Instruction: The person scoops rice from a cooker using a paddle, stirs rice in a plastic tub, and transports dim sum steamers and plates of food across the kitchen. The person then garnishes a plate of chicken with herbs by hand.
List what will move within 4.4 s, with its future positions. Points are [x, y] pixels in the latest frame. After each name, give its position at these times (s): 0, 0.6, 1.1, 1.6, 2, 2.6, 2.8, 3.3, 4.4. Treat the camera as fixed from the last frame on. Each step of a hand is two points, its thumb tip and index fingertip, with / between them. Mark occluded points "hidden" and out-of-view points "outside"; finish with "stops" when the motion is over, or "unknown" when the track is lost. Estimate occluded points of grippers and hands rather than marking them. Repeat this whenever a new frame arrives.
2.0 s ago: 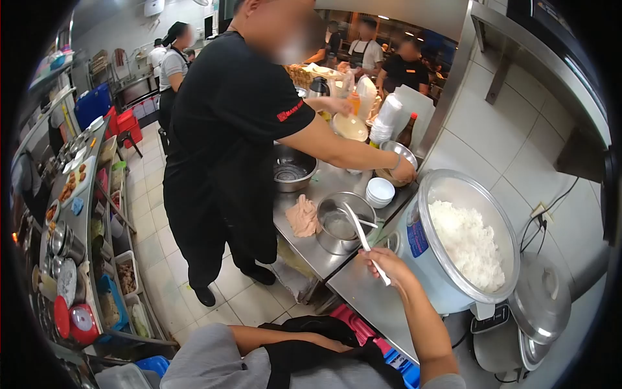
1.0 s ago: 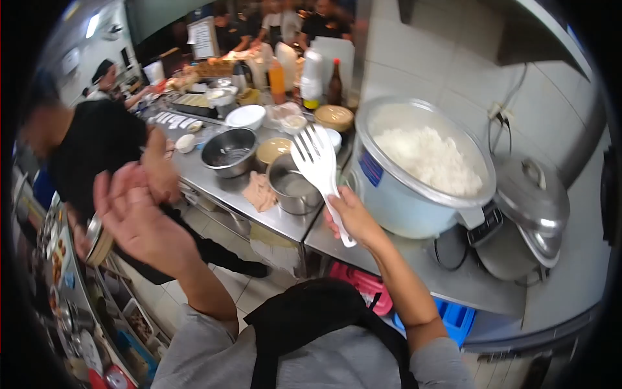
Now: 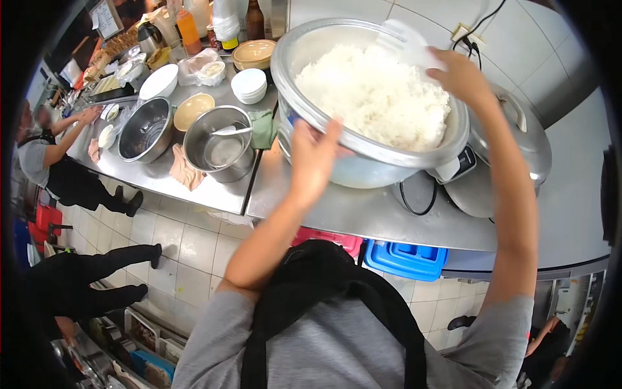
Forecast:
white slotted rice paddle: [410, 49] [374, 31] [384, 44] [364, 99] [372, 111] [385, 120] [385, 124] [365, 116] [384, 140]
left hand: [339, 119]/[328, 124] [273, 174]/[269, 163] [281, 173]/[278, 163] [327, 160]/[283, 122] [324, 157]/[277, 116] [312, 160]/[282, 118] [314, 157]/[283, 119] [262, 84]/[264, 84] [296, 98]/[299, 100]
right hand: [431, 70]/[435, 51] [352, 43]/[352, 43] [357, 53]/[358, 56] [375, 90]/[380, 90] [390, 105]/[393, 94] [411, 120]/[404, 110] [406, 130]/[401, 117] [393, 123]/[388, 114] [418, 147]/[417, 139]

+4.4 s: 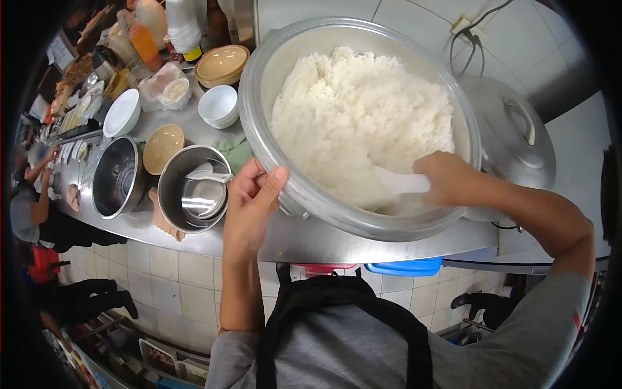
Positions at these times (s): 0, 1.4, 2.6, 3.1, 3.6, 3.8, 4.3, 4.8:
white slotted rice paddle: [391, 184] [388, 163] hidden hidden hidden hidden [337, 386] [501, 184]
left hand: [282, 167]/[286, 162] [242, 114]/[246, 102] [251, 369]/[240, 361] outside outside outside outside outside
right hand: [430, 194]/[428, 182] [421, 182]/[426, 172] [399, 46]/[390, 34] [222, 355]/[205, 339] outside outside outside/[267, 385] [509, 245]/[507, 219]

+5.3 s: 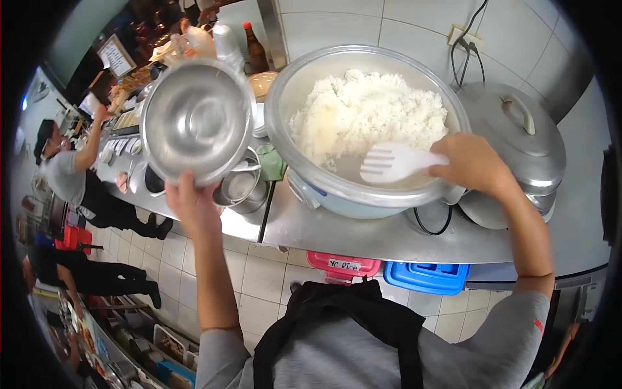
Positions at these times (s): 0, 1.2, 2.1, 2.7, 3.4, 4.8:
white slotted rice paddle: [398, 162] [339, 128] [370, 116] [336, 69] [334, 153] [378, 60]
small steel bowl: [197, 122] [268, 43] [255, 32] [333, 75] [271, 58] [291, 56]
left hand: [189, 172]/[182, 161] [259, 63]/[259, 61] [231, 39]/[235, 40] [314, 64]/[316, 66] [238, 58]/[247, 58] [268, 47]/[277, 46]
right hand: [434, 170]/[440, 153] [348, 135]/[353, 126] [374, 125]/[380, 118] [373, 100]/[372, 89] [352, 156]/[365, 168] [386, 74]/[393, 88]

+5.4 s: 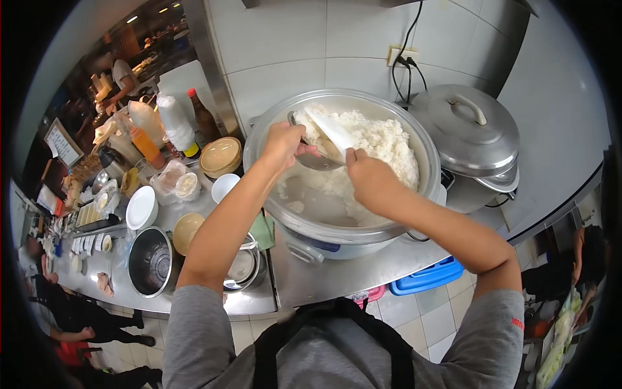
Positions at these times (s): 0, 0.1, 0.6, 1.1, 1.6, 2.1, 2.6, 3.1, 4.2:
white slotted rice paddle: [333, 132] [334, 119] [388, 140] [414, 203] outside outside outside [228, 337] [246, 317]
small steel bowl: [317, 142] [313, 139] [327, 127] [332, 252] hidden hidden hidden hidden [259, 352]
left hand: [303, 130]/[308, 131] [296, 131]/[301, 131] [296, 135]/[300, 131] [296, 313]/[288, 291] unknown
right hand: [362, 177]/[357, 156] [377, 157]/[364, 136] [400, 167]/[388, 161] [444, 239]/[421, 219] outside outside outside [268, 326]/[257, 321] [283, 316]/[273, 308]

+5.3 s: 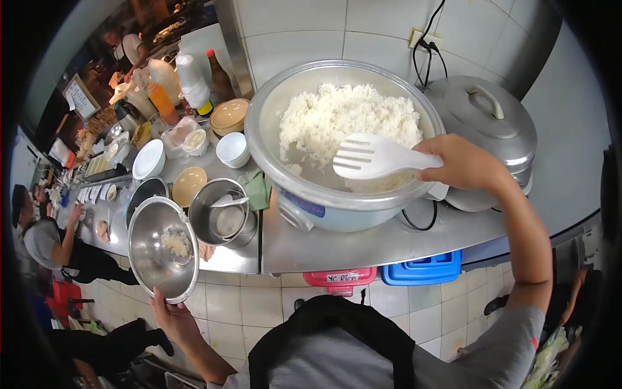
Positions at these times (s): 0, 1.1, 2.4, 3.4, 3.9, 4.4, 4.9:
white slotted rice paddle: [379, 158] [337, 128] [323, 141] [299, 148] [303, 145] [308, 139] [337, 87]
small steel bowl: [163, 249] [163, 182] [160, 183] [160, 188] [157, 195] [184, 145] [227, 85]
left hand: [154, 292]/[154, 288] [139, 209]/[139, 205] [140, 206]/[137, 200] [135, 213]/[136, 207] [129, 214]/[131, 212] [146, 159]/[153, 152] [203, 86]/[208, 87]
right hand: [424, 173]/[416, 151] [363, 122]/[364, 113] [355, 149]/[355, 146] [313, 164]/[322, 167] [310, 158]/[326, 163] [320, 147]/[333, 144] [349, 100]/[364, 104]

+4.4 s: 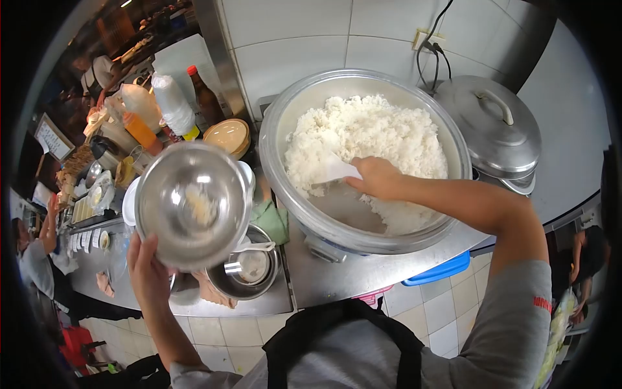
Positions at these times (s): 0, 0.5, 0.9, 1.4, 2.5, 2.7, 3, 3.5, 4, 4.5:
white slotted rice paddle: [332, 169] [378, 118] [416, 84] [340, 175] [362, 132] [402, 103] [379, 112] [415, 181] [346, 147] [318, 150]
small steel bowl: [192, 205] [241, 122] [326, 130] [248, 125] [228, 130] [307, 111] [360, 119] [295, 109] [260, 110] [243, 117]
left hand: [149, 235]/[154, 221] [208, 128]/[212, 127] [298, 125]/[298, 129] [201, 139]/[209, 132] [190, 144]/[199, 132] [279, 111]/[282, 110] [342, 111]/[341, 110] [250, 116]/[251, 116] [207, 121]/[210, 119] [192, 131]/[195, 128]
right hand: [349, 179]/[361, 172] [398, 136]/[406, 135] [451, 129]/[465, 115] [357, 187]/[371, 188] [371, 142]/[383, 145] [417, 124]/[428, 116] [411, 161]/[414, 146] [458, 181]/[455, 167] [370, 150]/[376, 146] [337, 120]/[326, 122]

